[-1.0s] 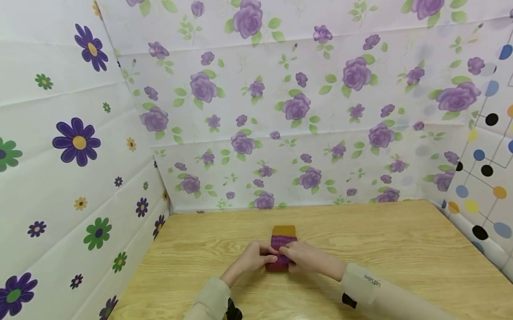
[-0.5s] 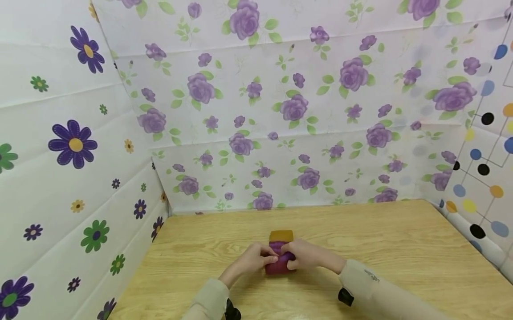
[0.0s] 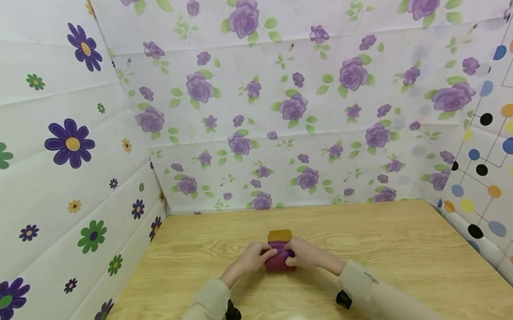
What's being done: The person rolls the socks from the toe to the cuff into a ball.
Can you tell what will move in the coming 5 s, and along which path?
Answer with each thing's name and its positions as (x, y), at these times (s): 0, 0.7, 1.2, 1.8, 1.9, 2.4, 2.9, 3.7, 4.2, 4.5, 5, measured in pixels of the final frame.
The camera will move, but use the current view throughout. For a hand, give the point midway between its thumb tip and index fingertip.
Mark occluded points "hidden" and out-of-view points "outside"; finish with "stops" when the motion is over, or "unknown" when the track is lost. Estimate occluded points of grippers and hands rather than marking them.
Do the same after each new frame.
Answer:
left hand: (273, 253) (276, 254) (273, 249) (273, 244) (273, 244) (272, 246) (277, 257) (280, 254) (281, 248) stops
right hand: (283, 256) (283, 254) (283, 243) (280, 250) (280, 250) (282, 249) (284, 251) (285, 254) (283, 246) stops

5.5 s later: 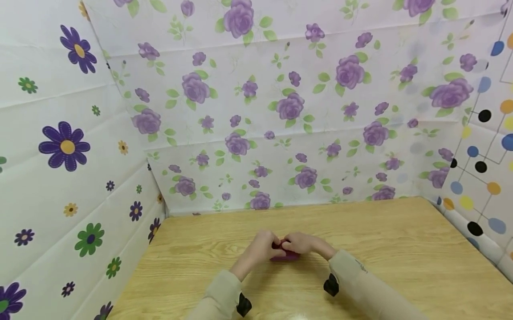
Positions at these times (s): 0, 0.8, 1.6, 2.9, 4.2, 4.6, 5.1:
purple and mustard-yellow socks: (284, 251) (280, 244) (279, 244) (287, 252) (288, 234) (285, 232) (283, 232)
left hand: (280, 249) (279, 241) (282, 244) (283, 254) (281, 226) stops
right hand: (279, 243) (280, 244) (280, 244) (286, 253) (283, 237) (281, 231) (282, 224)

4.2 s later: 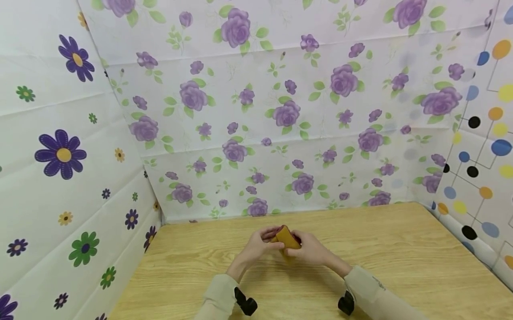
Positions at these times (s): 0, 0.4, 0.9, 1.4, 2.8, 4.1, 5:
purple and mustard-yellow socks: (286, 240) (283, 238) (280, 237) (281, 239) (280, 231) (288, 257) (295, 256)
left hand: (278, 232) (279, 231) (276, 229) (277, 231) (278, 225) (286, 255) (292, 246)
right hand: (280, 242) (278, 237) (280, 229) (284, 233) (288, 221) (285, 229) (291, 237)

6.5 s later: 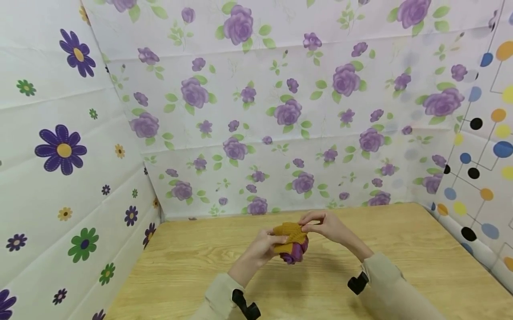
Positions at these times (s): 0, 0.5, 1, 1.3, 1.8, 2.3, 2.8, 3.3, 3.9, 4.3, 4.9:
purple and mustard-yellow socks: (290, 242) (284, 231) (278, 221) (277, 218) (283, 218) (286, 226) (289, 227) (288, 232) (282, 228) stops
left hand: (287, 234) (278, 222) (269, 213) (272, 210) (275, 212) (284, 222) (285, 221) (285, 230) (282, 226) (280, 226) (280, 221)
right hand: (297, 225) (299, 223) (285, 234) (281, 234) (290, 220) (296, 223) (297, 226) (292, 224) (286, 226) stops

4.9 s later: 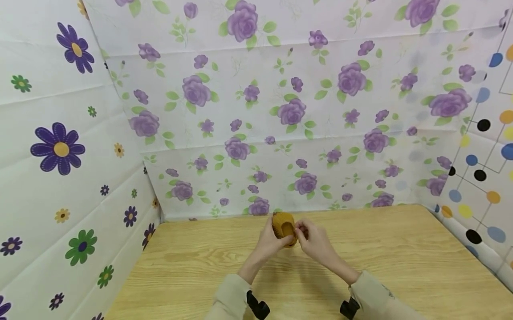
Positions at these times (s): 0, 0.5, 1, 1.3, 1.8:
purple and mustard-yellow socks: (284, 228) (284, 227) (283, 233) (289, 249) (293, 255)
left hand: (283, 222) (282, 223) (284, 224) (289, 247) (294, 246)
right hand: (291, 229) (288, 230) (291, 230) (292, 241) (294, 246)

